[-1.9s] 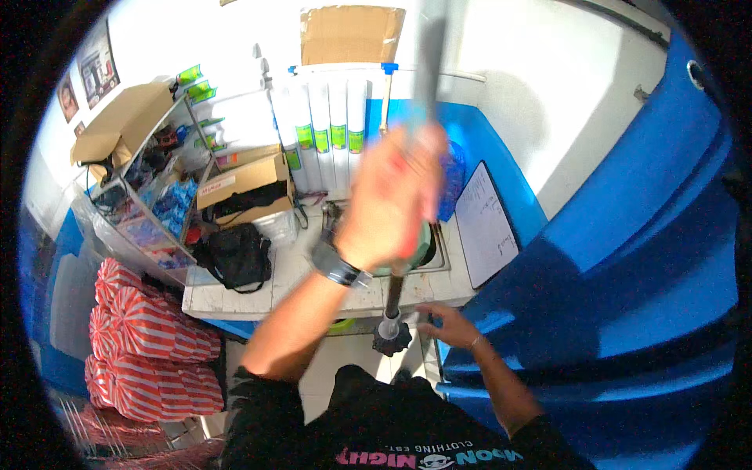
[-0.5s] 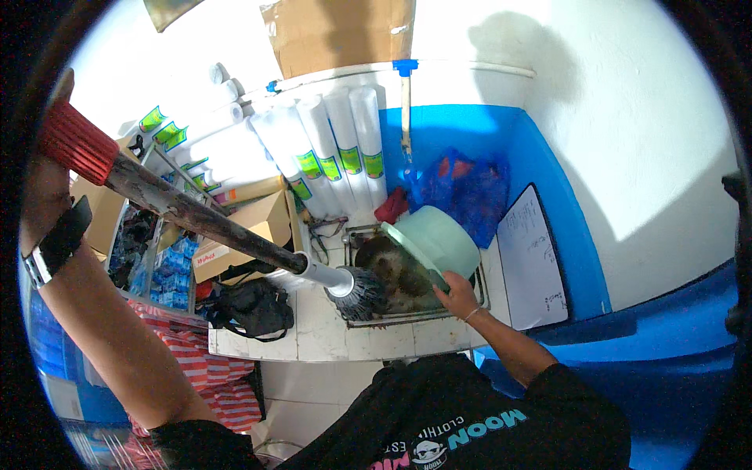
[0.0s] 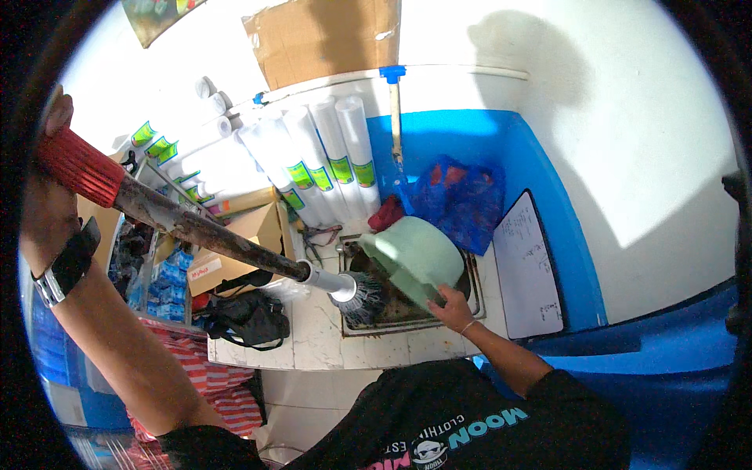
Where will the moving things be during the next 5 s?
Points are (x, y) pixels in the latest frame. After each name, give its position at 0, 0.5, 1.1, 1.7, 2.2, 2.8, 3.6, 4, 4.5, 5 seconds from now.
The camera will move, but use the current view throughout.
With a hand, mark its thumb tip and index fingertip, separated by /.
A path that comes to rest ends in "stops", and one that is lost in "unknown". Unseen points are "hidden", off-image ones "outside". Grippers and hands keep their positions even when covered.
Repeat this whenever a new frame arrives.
mop with grey pole and red grip: hidden (130, 143) (350, 169) (379, 183) (464, 184) (461, 205) (540, 120) (474, 194) (473, 197) (496, 168)
green plastic basin: (415, 258) (410, 277) (409, 278) (409, 278) (409, 278) (410, 277) stops
right hand: (429, 303)/(434, 289) (445, 295)/(445, 292) (403, 192)/(410, 176) (411, 182)/(396, 175) (466, 185)/(446, 148) (468, 192)/(476, 153) (539, 86)/(556, 50) (467, 204)/(484, 150) (461, 210)/(469, 178) (466, 190)/(478, 157)

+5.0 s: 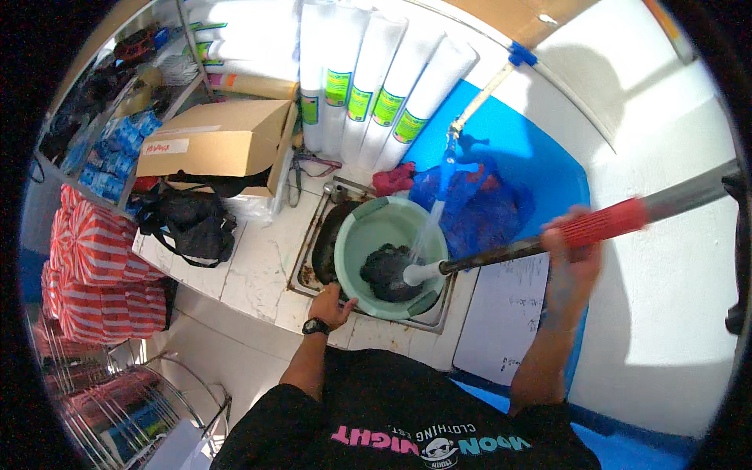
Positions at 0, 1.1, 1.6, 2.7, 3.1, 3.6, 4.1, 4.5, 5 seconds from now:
mop with grey pole and red grip: (585, 230) (615, 248) (614, 243) (612, 240) (533, 240) (517, 234) (516, 234) (616, 238) (623, 244)
right hand: (544, 229)/(571, 204) (572, 249)/(612, 226) (566, 254)/(608, 227) (562, 255)/(604, 222) (490, 252)/(519, 218) (469, 247)/(495, 212) (475, 249)/(500, 216) (559, 243)/(599, 220) (563, 252)/(604, 223)

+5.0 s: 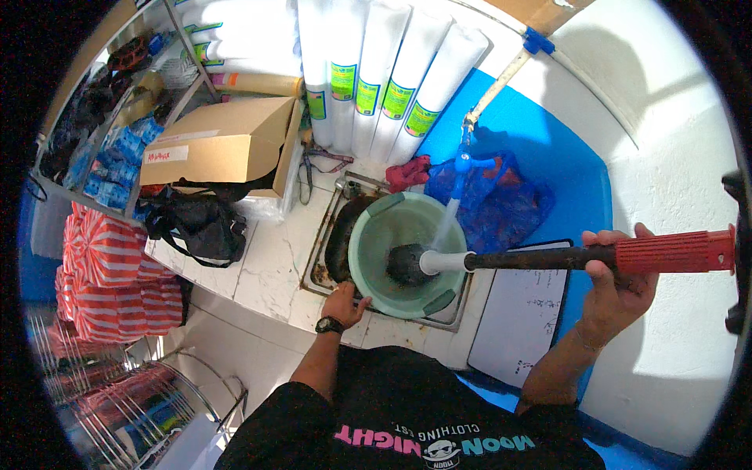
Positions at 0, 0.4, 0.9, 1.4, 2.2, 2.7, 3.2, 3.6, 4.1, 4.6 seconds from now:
mop with grey pole and red grip: (646, 255) (566, 236) (535, 236) (540, 240) (564, 235) (542, 236) (524, 230) (615, 242) (638, 251) (626, 244)
right hand: (583, 262)/(627, 231) (519, 250)/(542, 222) (489, 249)/(516, 217) (493, 248)/(525, 213) (511, 254)/(529, 228) (491, 250)/(501, 229) (477, 251)/(489, 224) (543, 253)/(574, 224) (563, 257)/(592, 233) (551, 254)/(573, 233)

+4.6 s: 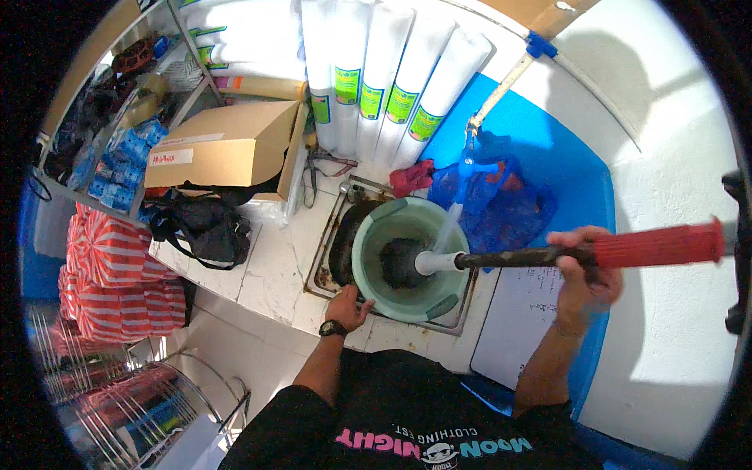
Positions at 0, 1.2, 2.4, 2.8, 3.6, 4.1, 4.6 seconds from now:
mop with grey pole and red grip: (627, 249) (653, 256) (658, 257) (559, 238) (659, 256) (604, 232) (549, 235)
right hand: (553, 259)/(575, 238) (596, 257)/(615, 241) (595, 260)/(627, 240) (503, 254)/(528, 224) (594, 256)/(629, 238) (540, 250)/(581, 221) (488, 257)/(506, 232)

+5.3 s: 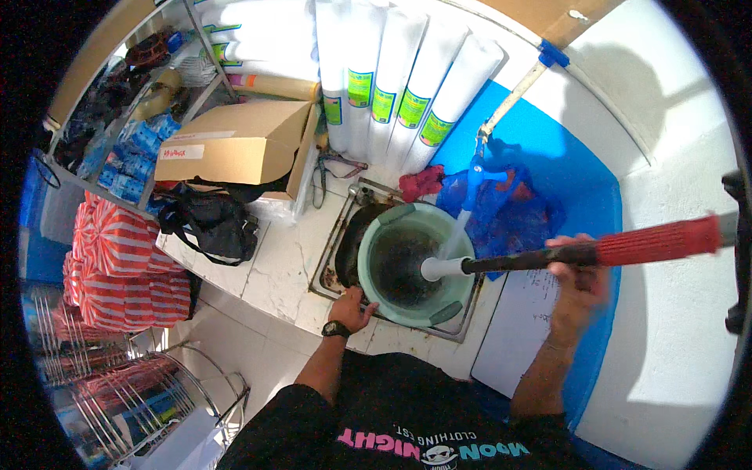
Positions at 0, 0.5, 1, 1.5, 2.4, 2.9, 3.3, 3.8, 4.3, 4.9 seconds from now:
mop with grey pole and red grip: (629, 247) (562, 249) (533, 247) (536, 252) (623, 251) (587, 235) (534, 245) (588, 244) (631, 247) (628, 245)
right hand: (549, 263)/(576, 244) (504, 264)/(519, 246) (470, 262)/(484, 244) (477, 255)/(491, 238) (544, 259)/(564, 245) (513, 252)/(536, 231) (480, 251)/(495, 238) (521, 242)/(539, 233) (557, 247)/(587, 235) (553, 247)/(579, 233)

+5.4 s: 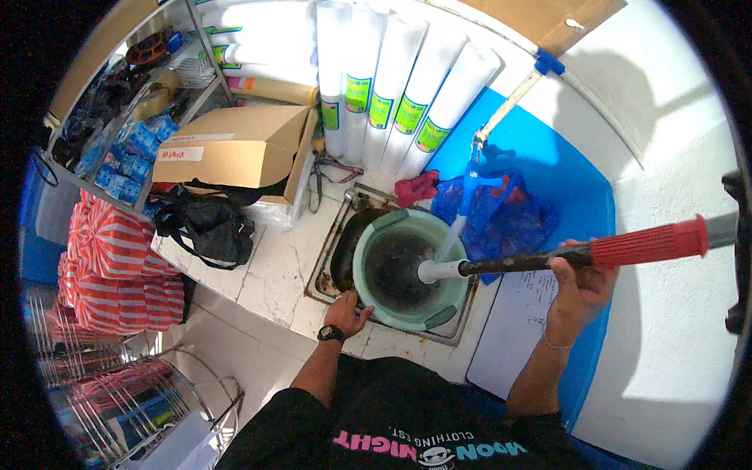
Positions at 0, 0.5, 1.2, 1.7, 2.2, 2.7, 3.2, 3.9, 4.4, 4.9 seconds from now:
mop with grey pole and red grip: (623, 249) (594, 248) (636, 251) (581, 242) (517, 251) (527, 256) (538, 296) (511, 248) (548, 326) (657, 373)
left hand: (371, 307)/(356, 299) (370, 307)/(356, 299) (371, 308)/(355, 299) (371, 308)/(355, 298) (370, 307)/(355, 298) (371, 307)/(356, 299) (443, 236)/(426, 196) (479, 279)/(485, 240) (503, 327)/(509, 303) (572, 392)/(596, 339)
right hand: (552, 260)/(583, 246) (516, 261)/(534, 245) (557, 261)/(586, 243) (517, 259)/(545, 235) (456, 269)/(466, 252) (459, 259)/(476, 251) (474, 284)/(484, 282) (458, 269)/(467, 258) unknown

